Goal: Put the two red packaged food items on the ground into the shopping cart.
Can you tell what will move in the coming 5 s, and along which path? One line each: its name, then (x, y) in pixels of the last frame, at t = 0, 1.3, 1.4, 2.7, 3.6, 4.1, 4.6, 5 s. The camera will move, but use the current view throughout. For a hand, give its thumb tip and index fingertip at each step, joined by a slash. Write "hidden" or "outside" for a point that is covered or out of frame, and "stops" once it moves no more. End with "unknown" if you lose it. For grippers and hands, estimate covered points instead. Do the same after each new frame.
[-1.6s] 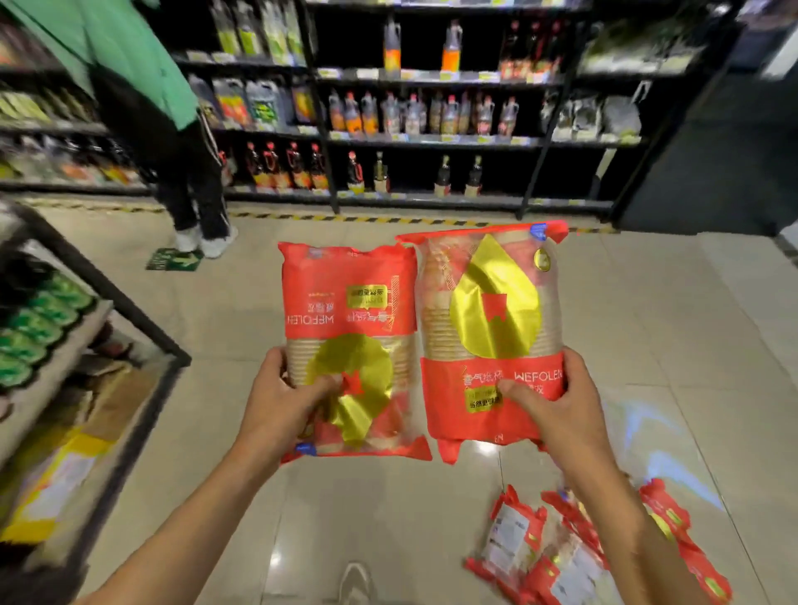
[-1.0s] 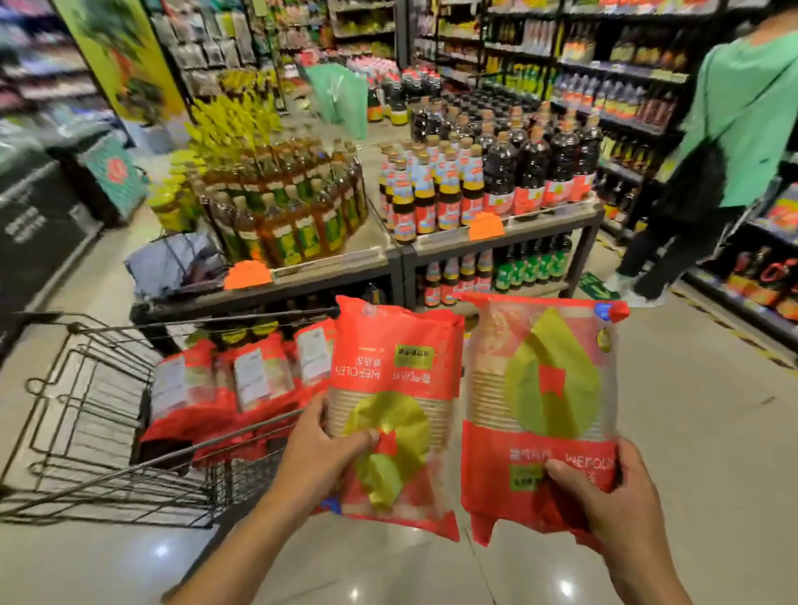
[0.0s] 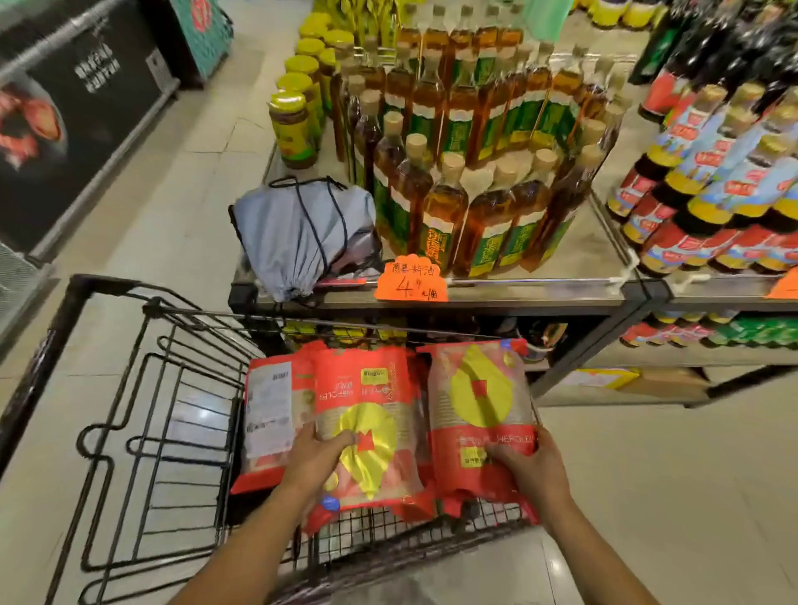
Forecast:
red pack of paper cups: (367, 433) (369, 367) stops
red pack of paper cups: (481, 422) (474, 392) stops
left hand: (361, 443)/(345, 429) outside outside unknown
right hand: (482, 447)/(510, 431) outside unknown

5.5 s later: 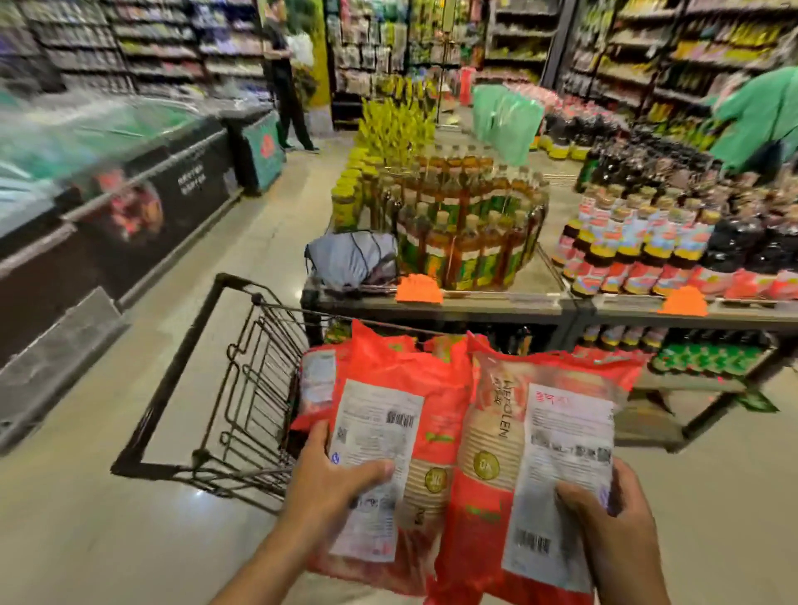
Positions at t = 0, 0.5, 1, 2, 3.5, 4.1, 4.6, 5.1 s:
red pack of paper cups: (389, 464) (310, 357) (323, 352) (313, 369) stops
red pack of paper cups: (536, 480) (396, 360) (384, 359) (385, 344) stops
left hand: (397, 474)/(362, 432) (313, 364)/(297, 358) (324, 354)/(305, 356) (555, 488)/(575, 428) unknown
right hand: (555, 494)/(574, 456) (405, 357)/(417, 348) (392, 354)/(403, 350) (611, 571)/(726, 578) unknown

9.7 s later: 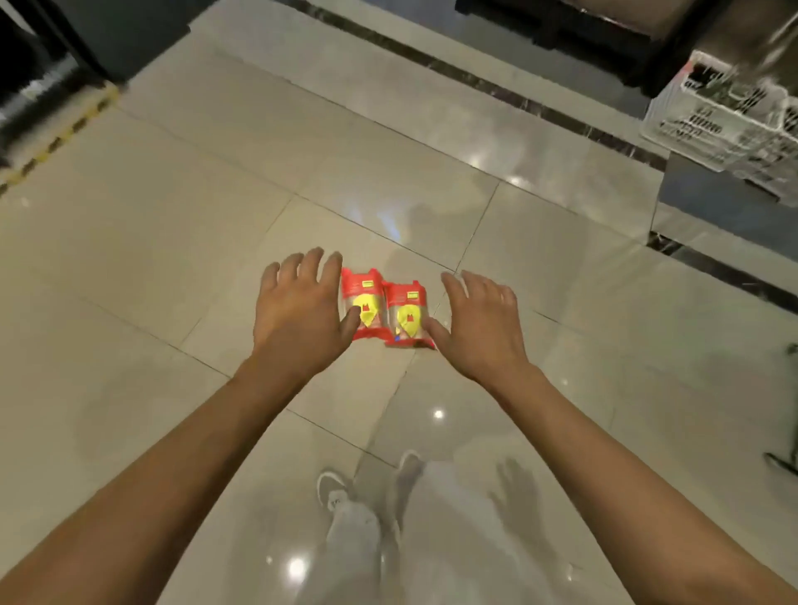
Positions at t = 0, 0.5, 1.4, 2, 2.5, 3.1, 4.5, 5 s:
red pack of paper cups: (364, 304) (364, 304) (314, 259) hidden hidden hidden hidden hidden
red pack of paper cups: (408, 314) (408, 314) (397, 252) outside hidden hidden hidden hidden
left hand: (356, 308)/(330, 258) (363, 306)/(345, 299) (315, 274)/(300, 275) unknown
right hand: (427, 319)/(448, 277) (406, 312)/(420, 305) (400, 264)/(420, 245) (6, 504)/outside unknown

